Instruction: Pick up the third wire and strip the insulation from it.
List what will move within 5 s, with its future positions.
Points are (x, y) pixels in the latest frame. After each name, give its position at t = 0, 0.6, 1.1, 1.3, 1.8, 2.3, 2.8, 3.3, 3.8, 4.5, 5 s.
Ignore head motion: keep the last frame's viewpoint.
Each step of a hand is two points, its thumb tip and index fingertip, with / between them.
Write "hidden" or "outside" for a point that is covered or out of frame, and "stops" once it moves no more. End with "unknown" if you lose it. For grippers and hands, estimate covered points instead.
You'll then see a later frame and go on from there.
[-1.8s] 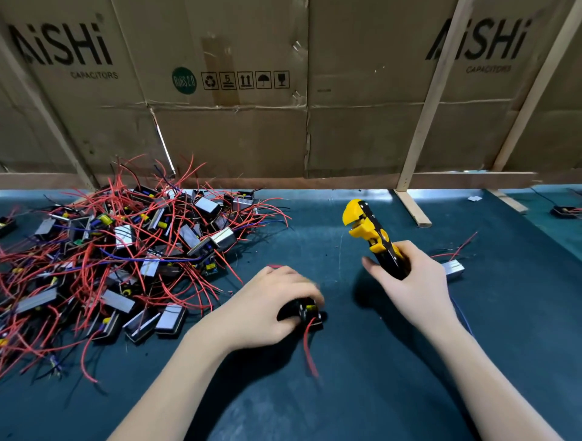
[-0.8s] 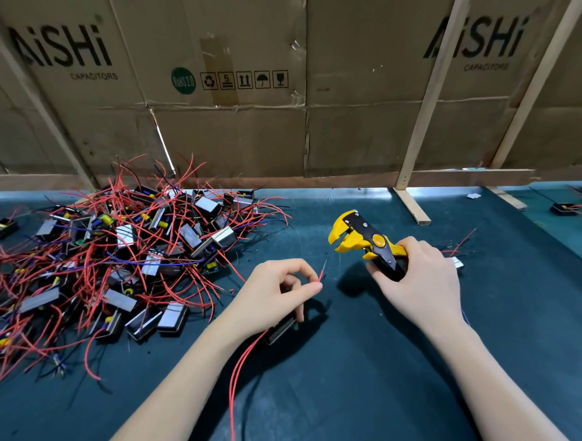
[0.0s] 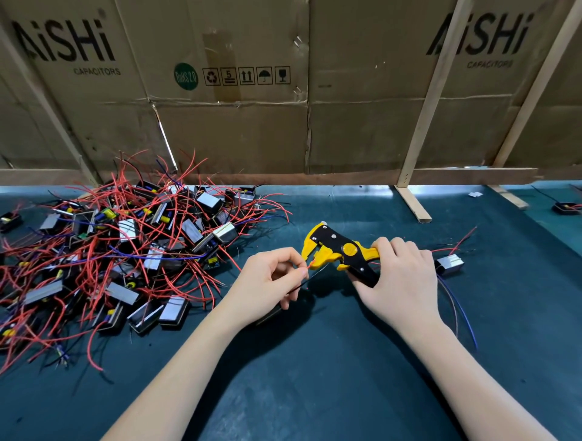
yellow and black wire stripper: (339, 250) (341, 251) (339, 254) (339, 259) (359, 243) (356, 246) (358, 247) (358, 249) (343, 256) (338, 258) (335, 257)
black module with red wires: (267, 315) (267, 314) (264, 316) (262, 317) (258, 311) (253, 306) (245, 306) (245, 310) (255, 309) stops
left hand: (301, 269)/(301, 280) (299, 270)/(299, 280) (297, 271)/(296, 283) (298, 274)/(296, 285) (297, 277)/(289, 290) (290, 257)/(292, 268) (286, 249)/(290, 259) (284, 276)/(290, 271) (299, 283)/(299, 278) (301, 276)/(296, 273) (301, 274)/(296, 274)
right hand: (352, 272)/(381, 260) (348, 273)/(380, 267) (349, 279)/(381, 277) (348, 282)/(384, 285) (361, 260)/(397, 276) (358, 265)/(394, 267) (358, 266)/(393, 271) (358, 268)/(392, 272) (349, 279)/(381, 265) (343, 279)/(375, 270) (346, 279)/(378, 276)

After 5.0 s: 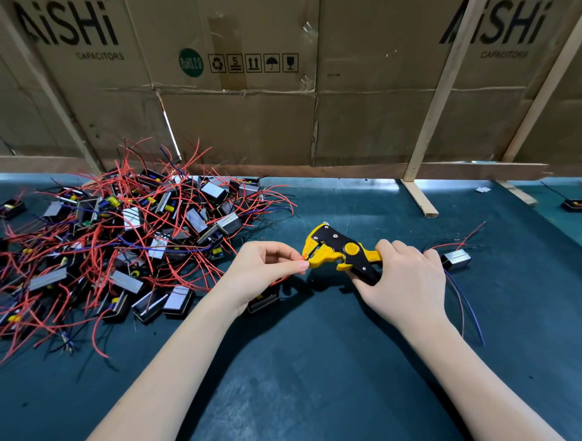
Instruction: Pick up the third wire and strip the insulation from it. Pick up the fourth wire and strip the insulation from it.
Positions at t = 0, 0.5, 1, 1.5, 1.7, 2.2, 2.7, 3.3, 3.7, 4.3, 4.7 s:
yellow and black wire stripper: (341, 250) (340, 252) (339, 258) (337, 265) (350, 250) (382, 229) (379, 231) (377, 235) (399, 218) (435, 203) (368, 253)
black module with red wires: (263, 300) (264, 301) (260, 302) (257, 303) (255, 304) (242, 309) (239, 310) (236, 310) (234, 311) (377, 284) (335, 277)
black module with red and blue wires: (208, 235) (208, 235) (208, 235) (208, 235) (208, 235) (208, 235) (208, 235) (208, 235) (208, 235) (226, 247) (236, 254)
left hand: (307, 266)/(302, 266) (306, 268)/(301, 268) (305, 273)/(300, 272) (304, 272)/(299, 274) (305, 270)/(301, 274) (300, 277)/(302, 283) (297, 263)/(296, 276) (313, 261)/(313, 272) (289, 260)/(287, 264) (247, 214)/(251, 197) (247, 254)/(247, 242)
right hand: (351, 273)/(384, 270) (351, 275)/(383, 273) (347, 279)/(380, 279) (343, 278)/(381, 285) (354, 268)/(391, 272) (378, 247)/(413, 261) (375, 250)/(410, 262) (374, 252)/(409, 263) (393, 235)/(424, 251) (409, 224)/(426, 243) (357, 280)/(347, 290)

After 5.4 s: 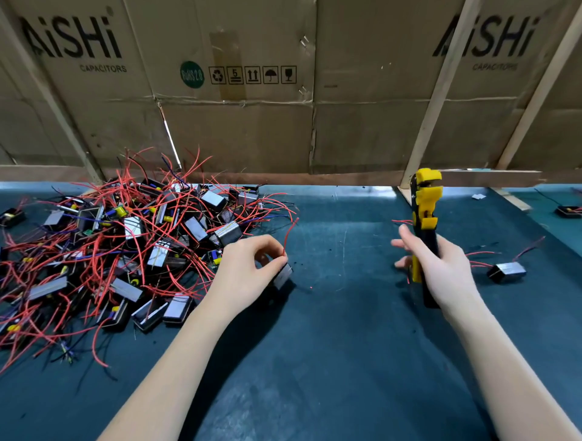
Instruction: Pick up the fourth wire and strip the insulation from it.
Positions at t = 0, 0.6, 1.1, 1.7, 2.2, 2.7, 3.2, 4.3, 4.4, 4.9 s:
yellow and black wire stripper: (425, 227) (372, 238) (350, 248) (347, 248) (346, 251) (345, 254) (344, 254) (343, 260) (349, 248) (405, 232)
black module with red and blue wires: (280, 276) (285, 293) hidden hidden hidden hidden hidden hidden hidden hidden
left hand: (285, 259)/(284, 262) (306, 249)/(320, 264) (309, 258)/(310, 275) (310, 259)/(310, 278) (303, 264)/(309, 280) (300, 270)/(309, 284) (300, 270)/(309, 284) (300, 271)/(306, 289) (297, 269)/(304, 283) (291, 256)/(297, 266)
right hand: (398, 227)/(399, 250) (372, 259)/(408, 263) (355, 266)/(389, 262) (355, 269)/(389, 265) (357, 273)/(388, 272) (357, 275)/(388, 279) (358, 276)/(387, 277) (350, 275)/(382, 282) (354, 272)/(387, 275) (373, 237)/(372, 245)

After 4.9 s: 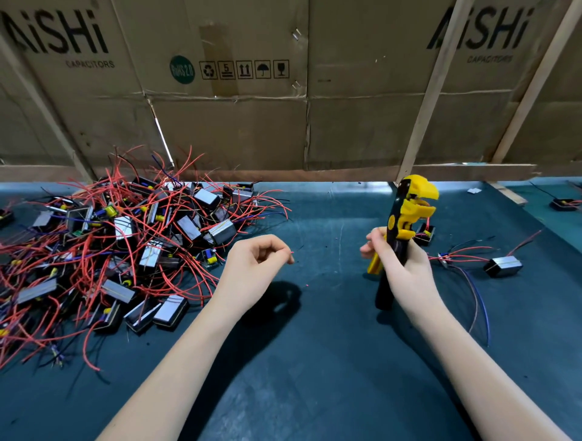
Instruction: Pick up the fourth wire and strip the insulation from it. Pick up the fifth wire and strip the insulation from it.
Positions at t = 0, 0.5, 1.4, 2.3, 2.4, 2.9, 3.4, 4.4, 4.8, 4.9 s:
yellow and black wire stripper: (401, 227) (371, 229) (388, 224) (385, 227) (385, 228) (380, 228) (377, 229) (380, 226) (374, 230) (375, 229)
black module with red and blue wires: hidden hidden (237, 313) (237, 320) (238, 321) (234, 316) (233, 315) (235, 306) (264, 304) (262, 298)
left hand: (287, 253)/(292, 264) (288, 259)/(290, 264) (280, 240)/(285, 249) (288, 245)/(293, 254) (291, 247)/(295, 256) (281, 249)/(285, 253) (283, 240)/(290, 248) (268, 257)/(274, 252) (261, 234)/(277, 228) (264, 237)/(270, 224)
right hand: (369, 233)/(368, 241) (348, 250)/(350, 258) (364, 242)/(363, 257) (365, 245)/(366, 263) (365, 247)/(365, 264) (361, 248)/(363, 263) (357, 251)/(361, 264) (359, 250)/(369, 264) (352, 253)/(368, 267) (353, 252)/(369, 267)

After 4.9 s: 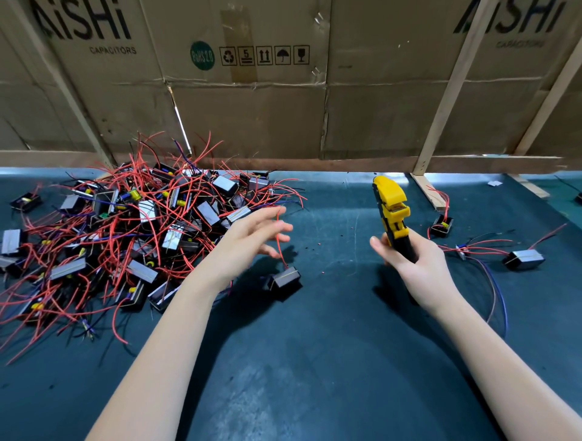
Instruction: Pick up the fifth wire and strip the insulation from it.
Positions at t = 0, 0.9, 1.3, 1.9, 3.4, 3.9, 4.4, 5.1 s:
yellow and black wire stripper: (394, 218) (473, 194) (461, 209) (469, 202) (362, 235) (359, 235) (358, 237) (357, 240)
black module with red and blue wires: (285, 280) (411, 224) (450, 219) stops
black module with multicolored wires: (239, 216) (244, 220) (246, 222) (292, 279) (304, 292) (305, 294) stops
left hand: (282, 223)/(287, 211) (268, 224)/(261, 195) (244, 230)/(241, 213) (301, 280)/(285, 275) (324, 250)/(320, 256) (321, 249)/(319, 254) (325, 252)/(319, 256) (325, 254)/(317, 259)
right hand: (371, 241)/(386, 255) (433, 205)/(416, 224) (442, 204)/(424, 230) (442, 203)/(420, 227) (378, 257)/(408, 244) (373, 250)/(406, 250) (375, 250)/(405, 255) (372, 267)/(403, 266)

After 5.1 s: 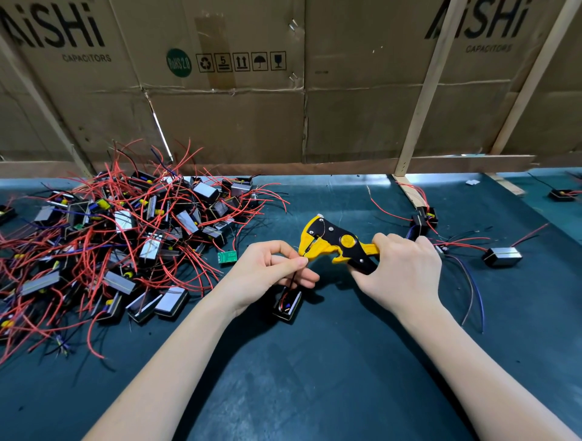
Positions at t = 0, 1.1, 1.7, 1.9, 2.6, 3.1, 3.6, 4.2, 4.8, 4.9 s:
black module with multicolored wires: (287, 304) (267, 302) (273, 304) (273, 305) (272, 306) (272, 306) (267, 307) (270, 307) (268, 306) (262, 306)
right hand: (354, 268)/(384, 267) (351, 260)/(385, 258) (345, 260)/(379, 254) (349, 258)/(380, 257) (348, 262)/(380, 258) (350, 267)/(380, 267) (348, 265)/(380, 264) (346, 262)/(379, 270) (348, 255)/(379, 266) (345, 255)/(378, 267)

